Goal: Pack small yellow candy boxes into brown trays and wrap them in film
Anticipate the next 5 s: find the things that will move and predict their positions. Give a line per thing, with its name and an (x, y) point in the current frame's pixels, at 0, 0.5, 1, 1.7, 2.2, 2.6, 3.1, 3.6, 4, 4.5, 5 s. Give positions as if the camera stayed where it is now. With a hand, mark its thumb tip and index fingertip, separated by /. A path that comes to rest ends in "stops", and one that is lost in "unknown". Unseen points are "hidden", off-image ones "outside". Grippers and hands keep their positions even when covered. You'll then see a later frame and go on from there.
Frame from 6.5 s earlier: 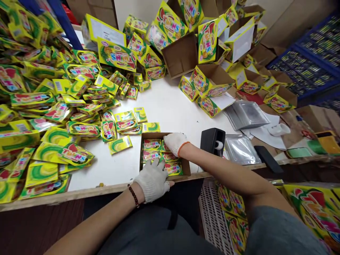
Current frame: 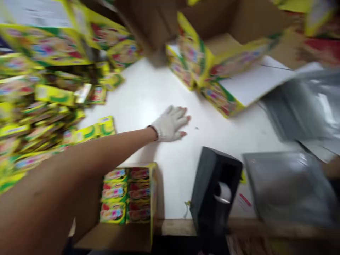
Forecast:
small yellow candy box: hidden hidden (81, 160) (76, 214) (112, 219) (97, 237) stops
small yellow candy box: hidden hidden (80, 184) (83, 181) (85, 178) (45, 207) (126, 224) (129, 229) (132, 229) stops
small yellow candy box: hidden hidden hidden (24, 193) (24, 193) (24, 193) (45, 180) (61, 172) (52, 229) (107, 202) (95, 214)
small yellow candy box: hidden hidden hidden (12, 213) (12, 213) (12, 213) (12, 213) (12, 213) (12, 213) (11, 216) (69, 231)
left hand: (184, 135)/(188, 119) (166, 132)/(168, 126) (65, 170)/(71, 159) (48, 246)/(52, 222) (89, 186)/(84, 179) (51, 209)/(62, 196) (69, 188)/(68, 177) (69, 181)/(58, 169) (60, 236)/(31, 222) (23, 218)/(35, 203) (85, 225)/(88, 206)

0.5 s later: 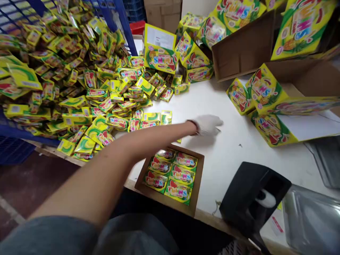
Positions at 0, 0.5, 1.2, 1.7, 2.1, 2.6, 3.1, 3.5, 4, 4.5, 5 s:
small yellow candy box: hidden (147, 129) (157, 157) (153, 181) (148, 185) stops
small yellow candy box: hidden (138, 146) (141, 144) (143, 143) (128, 147) (174, 185) (170, 193) (173, 194) stops
small yellow candy box: hidden hidden (124, 132) (124, 132) (124, 132) (130, 131) (133, 131) (150, 156) (155, 166) (152, 168) (147, 171)
small yellow candy box: hidden hidden (102, 143) (102, 143) (102, 143) (102, 143) (102, 143) (102, 143) (103, 144) (157, 162) (175, 176)
left hand: (218, 133)/(218, 130) (136, 131)/(140, 126) (141, 166)/(153, 151) (141, 150)/(140, 144) (132, 149)/(133, 146) (138, 143)/(136, 136) (133, 140)/(130, 129) (139, 167)/(138, 147) (103, 150)/(112, 144) (153, 169)/(162, 156) (115, 127)/(124, 118)

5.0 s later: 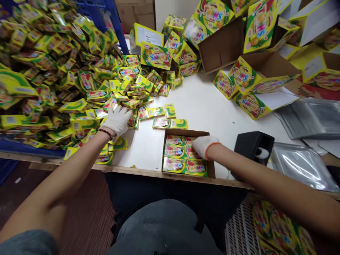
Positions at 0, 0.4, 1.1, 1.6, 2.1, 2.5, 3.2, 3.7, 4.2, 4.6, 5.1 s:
small yellow candy box: (125, 113) (144, 121) (173, 125) (171, 138) (169, 139) (170, 139) stops
small yellow candy box: (161, 123) (161, 123) (161, 123) (161, 123) (162, 121) (183, 125) (199, 139) (191, 141) (191, 141) (191, 141) hidden
small yellow candy box: (179, 124) (179, 124) (179, 124) (179, 124) (179, 124) (179, 124) (179, 124) (180, 121) (180, 118) (185, 122) (184, 150)
small yellow candy box: (156, 112) (156, 112) (156, 112) (156, 112) (156, 112) (156, 112) (156, 112) (156, 112) (158, 114) (156, 119) (149, 124)
left hand: (126, 122)/(132, 113) (144, 128)/(145, 113) (174, 125)/(173, 122) (164, 133)/(167, 128) (158, 128)/(159, 122) (173, 135)/(178, 122) (199, 154)/(205, 142) (179, 127)/(181, 127) (156, 119)/(156, 116) (160, 124)/(153, 112) (152, 132)/(147, 120)
right hand: (197, 154)/(195, 149) (185, 143)/(184, 141) (182, 130)/(183, 129) (181, 138)/(176, 135) (176, 142)/(172, 139) (186, 125)/(185, 123) (209, 132)/(204, 129) (182, 126)/(180, 124) (185, 120)/(181, 114) (189, 119)/(182, 118) (194, 155)/(190, 145)

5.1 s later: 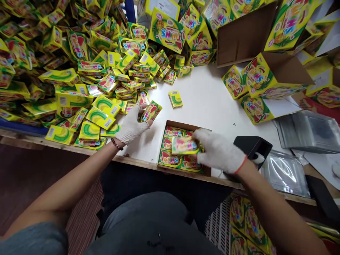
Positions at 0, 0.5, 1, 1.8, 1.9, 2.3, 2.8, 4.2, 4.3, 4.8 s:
small yellow candy box: (185, 146) (190, 163) (191, 164) (191, 164) (191, 164) (191, 164) (191, 164) (191, 164) (191, 164) hidden
small yellow candy box: (151, 113) (177, 136) (187, 135) (168, 160) stops
small yellow candy box: hidden hidden hidden (115, 100) (126, 103) (179, 121) (170, 132) hidden hidden (170, 131)
small yellow candy box: hidden hidden hidden hidden hidden (112, 104) (112, 104) (184, 113) (192, 123) (188, 161)
left hand: (153, 122)/(148, 107) (167, 142)/(177, 127) (165, 130)/(162, 113) (113, 97)/(110, 93) (120, 97)/(118, 94) (163, 128)/(162, 118) (150, 125)/(156, 119) (178, 119)/(177, 117) (188, 132)/(185, 132) (125, 126)/(130, 118)
right hand: (195, 152)/(192, 141) (184, 155)/(181, 155) (186, 130)/(184, 121) (167, 135)/(164, 138) (166, 133)/(162, 134) (185, 122)/(182, 116) (178, 135)/(168, 131) unknown

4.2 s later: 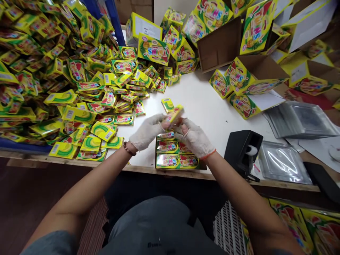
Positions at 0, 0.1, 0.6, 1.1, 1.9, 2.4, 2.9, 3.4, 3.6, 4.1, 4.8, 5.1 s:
small yellow candy box: (173, 118) (179, 125) (185, 161) (184, 165) (187, 164) stops
small yellow candy box: hidden hidden hidden (123, 125) (188, 145) (183, 149) stops
small yellow candy box: (113, 142) (113, 142) (113, 142) (113, 142) (113, 142) (112, 144) (131, 129) (189, 135) (187, 136) (191, 138) (186, 138) (186, 138)
small yellow candy box: (168, 105) (168, 105) (168, 105) (168, 105) (168, 105) (168, 105) (168, 105) (168, 105) (168, 105) (168, 105) (174, 111) (177, 114)
small yellow candy box: (124, 119) (124, 119) (124, 119) (124, 119) (124, 119) (124, 119) (124, 119) (124, 119) (124, 119) (124, 119) (132, 126) (142, 124)
left hand: (169, 124)/(170, 121) (178, 134)/(178, 135) (123, 136)/(128, 128) (122, 136)/(124, 120) (179, 151)/(183, 148) (109, 146)/(116, 141) (138, 136)/(136, 121) (173, 137)/(180, 127) (180, 140)/(186, 137) (196, 162)/(196, 141) (131, 129)/(132, 124) (142, 132)/(142, 123)

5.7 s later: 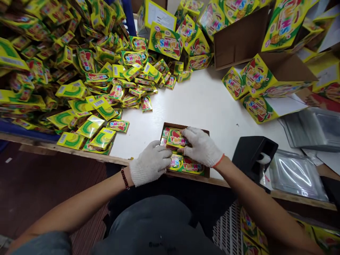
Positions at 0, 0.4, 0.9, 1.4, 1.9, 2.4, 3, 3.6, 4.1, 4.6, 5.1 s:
small yellow candy box: (177, 139) (169, 162) stops
small yellow candy box: (118, 125) (116, 128) (138, 112) (173, 129) (173, 132) (174, 136) (172, 133) stops
small yellow candy box: (103, 137) (103, 137) (103, 137) (103, 137) (103, 137) (103, 137) (103, 137) (120, 137) (143, 133) (195, 146) (191, 152)
small yellow candy box: hidden hidden hidden hidden hidden hidden hidden hidden (94, 131) (94, 131) (87, 135)
left hand: (168, 168)/(169, 166) (119, 136)/(124, 131) (143, 122)/(138, 108) (165, 126)/(167, 120) (165, 130)/(166, 127) (173, 142)/(172, 135) (110, 114)/(111, 109) (131, 141)/(128, 127) (144, 142)/(138, 123) (182, 149)/(186, 125) (96, 124)/(88, 117)
right hand: (180, 147)/(179, 137) (171, 152)/(168, 147) (178, 135)/(176, 127) (177, 129)/(172, 125) (186, 132)/(183, 125) (173, 149)/(175, 135) (166, 145)/(166, 133) (197, 156)/(189, 153) (186, 157)/(186, 154) (207, 147)/(195, 142) (205, 159)/(191, 155)

